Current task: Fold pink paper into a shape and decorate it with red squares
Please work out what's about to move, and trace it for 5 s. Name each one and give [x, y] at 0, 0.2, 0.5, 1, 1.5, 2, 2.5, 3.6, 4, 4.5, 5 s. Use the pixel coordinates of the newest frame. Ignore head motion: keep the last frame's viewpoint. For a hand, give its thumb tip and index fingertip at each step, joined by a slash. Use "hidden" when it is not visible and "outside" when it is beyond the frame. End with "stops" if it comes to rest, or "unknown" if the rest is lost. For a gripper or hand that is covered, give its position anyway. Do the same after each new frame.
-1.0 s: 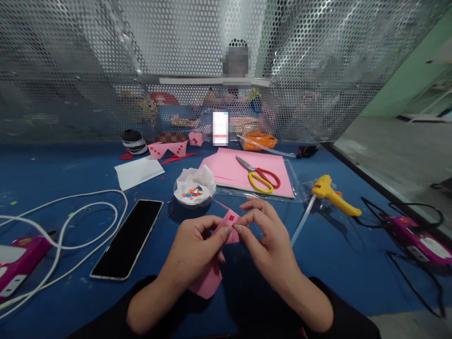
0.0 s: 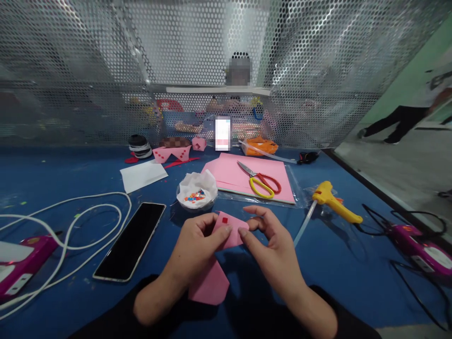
folded pink paper glasses: [216, 258] [216, 258] [216, 258] [216, 255] [208, 242] [210, 248] [210, 243] [207, 250] [211, 258] [201, 248] [201, 246]
yellow hot glue gun: [331, 199] [331, 199] [331, 199] [331, 199] [331, 199] [331, 199] [331, 199] [270, 196] [259, 206] [262, 226] [259, 218]
small red square: hidden hidden hidden [231, 225] [219, 208] [221, 215] [221, 210] [220, 213] [225, 222] [210, 210] [208, 208]
left hand: [235, 227]/[233, 232] [234, 229]/[234, 233] [233, 227]/[233, 232] [234, 230]/[234, 232] [220, 222]/[218, 232] [222, 225]/[220, 237] [225, 222]/[220, 236] [220, 225]/[218, 238] [227, 230]/[226, 244] [214, 219]/[214, 229] [213, 220]/[213, 228]
right hand: [242, 228]/[244, 211] [243, 228]/[245, 212] [243, 228]/[245, 212] [244, 225]/[246, 211] [254, 217]/[249, 203] [250, 221]/[248, 204] [298, 206]/[296, 191] [257, 204]/[260, 197] [242, 219]/[244, 209] [251, 237]/[248, 233] [269, 212]/[251, 230]

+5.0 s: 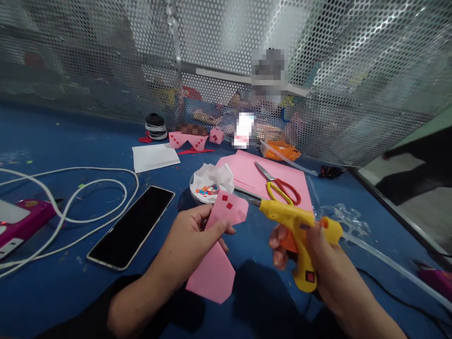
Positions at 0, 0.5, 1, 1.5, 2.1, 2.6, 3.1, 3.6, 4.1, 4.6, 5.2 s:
folded pink paper glasses: [216, 248] [217, 249] [217, 249] [217, 250] [217, 250] [217, 250] [217, 250] [217, 248] [215, 246] [215, 243] [172, 232]
yellow hot glue gun: [300, 231] [293, 259] [292, 260] [291, 261] [291, 260] [292, 260] [293, 261] [295, 260] [292, 256] [382, 213] [351, 216]
small red square: [229, 205] [230, 207] [230, 206] [230, 207] [230, 207] [231, 208] [231, 208] [230, 206] [228, 205] [226, 201] [181, 186]
left hand: [233, 220]/[231, 229] [234, 219]/[234, 227] [233, 220]/[234, 229] [232, 220]/[233, 230] [232, 220]/[234, 230] [233, 221]/[234, 230] [234, 222]/[234, 232] [232, 221]/[231, 233] [233, 218]/[231, 229] [238, 217]/[230, 224] [192, 201]/[189, 211]
right hand: [312, 225]/[279, 242] [286, 291]/[276, 269] [274, 280]/[275, 266] [273, 278]/[278, 269] [272, 276]/[281, 270] [270, 277]/[280, 269] [269, 280]/[285, 273] [272, 278]/[281, 270] [277, 276]/[280, 269] [361, 211]/[350, 216] [352, 224]/[359, 227]

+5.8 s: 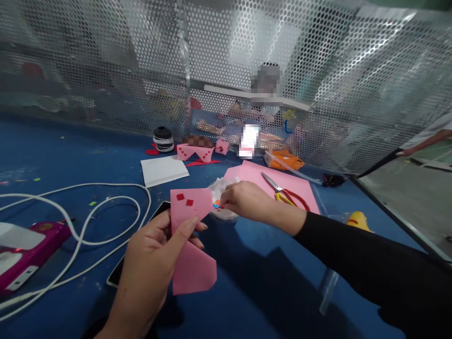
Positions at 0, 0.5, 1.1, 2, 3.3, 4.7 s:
folded pink paper glasses: [189, 244] [193, 247] [193, 249] [192, 246] [261, 255] [259, 258]
small red square: [189, 202] [194, 206] [195, 206] [194, 205] [268, 219] [267, 222]
left hand: [200, 215]/[196, 221] [204, 218]/[203, 228] [204, 218]/[203, 228] [203, 218]/[202, 227] [278, 232]/[269, 240] [273, 236]/[266, 245]
right hand: [228, 203]/[223, 207] [225, 206]/[227, 207] [223, 205]/[226, 206] [226, 186]/[226, 191] [308, 232]/[304, 238] [306, 238]/[299, 234]

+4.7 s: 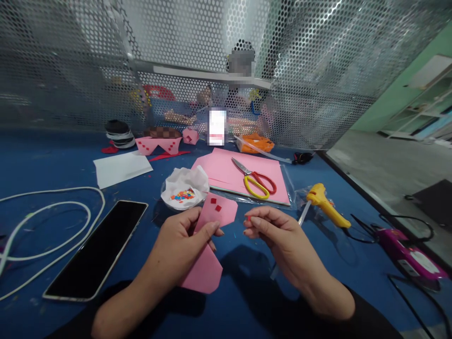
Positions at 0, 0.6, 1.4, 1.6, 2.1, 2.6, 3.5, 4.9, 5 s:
folded pink paper glasses: [208, 245] [212, 254] [218, 254] [218, 257] [219, 263] [218, 261] [222, 259] [217, 267] [217, 266]
small red square: [218, 208] [226, 218] [228, 214] [230, 216] [233, 222] [233, 221] [236, 219] [232, 227] [232, 229]
small red square: [249, 218] [243, 227] [242, 225] [233, 234] [231, 238] [231, 235] hidden hidden hidden
left hand: [221, 222]/[219, 231] [228, 230]/[225, 242] [227, 234]/[230, 234] [234, 238]/[236, 235] [235, 241]/[240, 240] [233, 238]/[238, 243] [233, 240]/[239, 241] [238, 239]/[232, 249] [238, 239]/[232, 248]
right hand: [250, 218]/[248, 215] [243, 224]/[242, 225] [246, 226]/[243, 227] [239, 234]/[234, 232] [237, 237]/[231, 234] [245, 232]/[237, 227] [249, 226]/[249, 232] [239, 232]/[239, 238] [239, 232]/[239, 238]

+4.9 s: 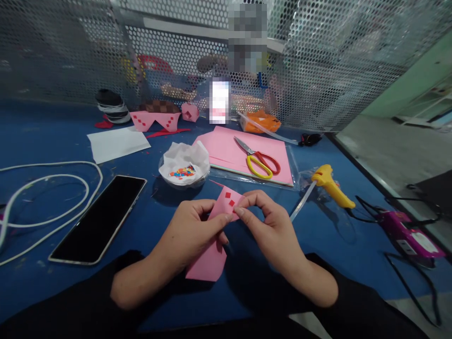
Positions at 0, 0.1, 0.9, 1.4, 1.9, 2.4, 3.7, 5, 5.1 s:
folded pink paper glasses: [215, 239] [215, 238] [214, 237] [211, 238] [212, 236] [244, 179] [220, 249] [229, 245] [238, 245]
yellow hot glue gun: [330, 185] [330, 185] [330, 185] [330, 185] [330, 185] [330, 185] [322, 179] [245, 193] [248, 192]
small red square: [232, 202] [232, 204] [228, 206] [225, 207] [229, 203] [276, 167] [221, 285] [234, 276] [247, 274]
small red square: hidden hidden hidden hidden [232, 211] [275, 176] [210, 279] [224, 272] [237, 273]
left hand: [237, 213]/[231, 223] [237, 213]/[231, 223] [237, 212]/[232, 221] [235, 211]/[231, 221] [238, 210]/[231, 215] [208, 200]/[193, 178] [207, 190]/[210, 205] [218, 202]/[224, 205] [219, 204]/[225, 204]
right hand: [239, 207]/[238, 212] [238, 206]/[239, 212] [242, 204]/[246, 195] [240, 207]/[243, 198] [243, 202]/[247, 195] [291, 174]/[292, 171] [326, 192]/[322, 185] [223, 206]/[224, 199] [226, 205]/[227, 198]

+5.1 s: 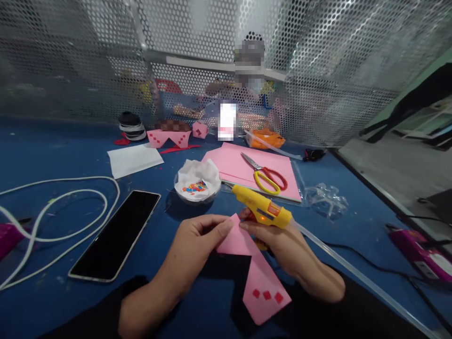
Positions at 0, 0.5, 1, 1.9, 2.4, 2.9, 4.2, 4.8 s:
folded pink paper glasses: [255, 264] [248, 233] [231, 221] [229, 217] stops
yellow hot glue gun: [262, 209] [336, 214] [267, 244] stops
small red square: [267, 295] [268, 254] hidden hidden hidden hidden hidden hidden
small red square: [256, 293] [259, 257] hidden hidden hidden hidden hidden hidden
left hand: [236, 222]/[240, 221] [226, 212]/[228, 212] [221, 210]/[226, 209] stops
right hand: [241, 222]/[242, 215] [292, 210]/[282, 205] [246, 262]/[253, 253] [241, 253]/[251, 253] stops

